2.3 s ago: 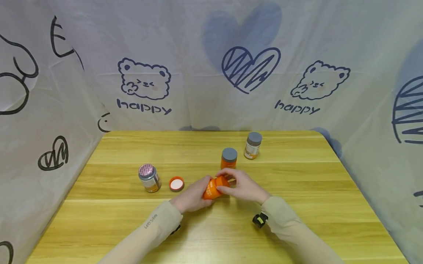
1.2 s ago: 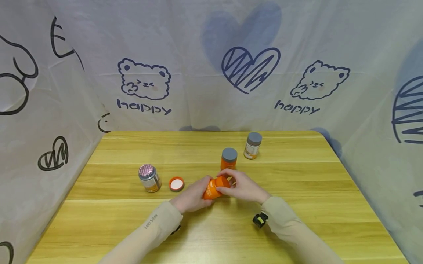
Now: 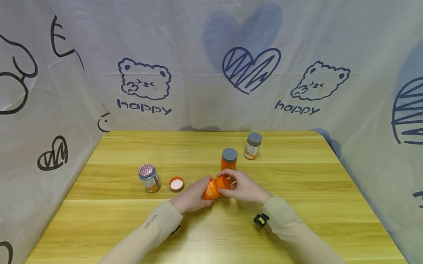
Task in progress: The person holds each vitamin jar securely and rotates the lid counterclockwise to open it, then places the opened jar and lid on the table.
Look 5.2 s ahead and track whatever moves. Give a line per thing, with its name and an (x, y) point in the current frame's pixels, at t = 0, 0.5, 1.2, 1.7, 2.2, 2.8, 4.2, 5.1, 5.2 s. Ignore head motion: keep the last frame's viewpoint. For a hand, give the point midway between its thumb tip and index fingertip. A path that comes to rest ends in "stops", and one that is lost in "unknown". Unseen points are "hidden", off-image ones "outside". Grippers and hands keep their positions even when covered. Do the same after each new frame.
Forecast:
orange vitamin jar: (211, 191) (211, 191) (211, 190) (206, 193) (182, 194) (149, 198) (145, 202) stops
orange jar lid: (223, 183) (224, 183) (225, 182) (223, 183) (208, 189) (184, 198) (176, 204) stops
left hand: (212, 189) (212, 189) (213, 189) (210, 194) (188, 193) (160, 195) (154, 197) (152, 200) (152, 200)
right hand: (216, 182) (217, 181) (219, 179) (217, 179) (203, 186) (180, 197) (175, 200) (173, 204) (173, 204)

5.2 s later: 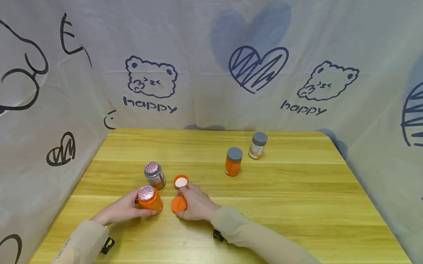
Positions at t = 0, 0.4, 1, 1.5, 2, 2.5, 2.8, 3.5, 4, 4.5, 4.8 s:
left hand: (157, 198) (156, 193) (168, 175) (203, 166) (234, 162) (239, 151) (239, 146) (241, 147) (239, 158) (240, 163) (240, 164)
right hand: (178, 202) (178, 200) (191, 189) (213, 180) (238, 174) (254, 167) (258, 164) (258, 166) (256, 168) (255, 166) (253, 166)

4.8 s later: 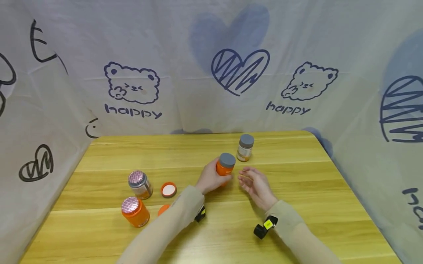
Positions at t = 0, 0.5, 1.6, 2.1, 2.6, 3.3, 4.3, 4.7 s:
orange vitamin jar with gray lid: (224, 169) (220, 178) (217, 181) (217, 184) (216, 186) (214, 188) stops
gray jar lid: (227, 160) (230, 171) (227, 173) (226, 173) (225, 175) (225, 177) (221, 181) (221, 182)
left hand: (227, 167) (223, 176) (215, 180) (215, 183) (218, 186) (216, 187) (213, 186) (213, 186)
right hand: (241, 168) (235, 163) (218, 170) (219, 172) (217, 175) (215, 175) (215, 177) (215, 180)

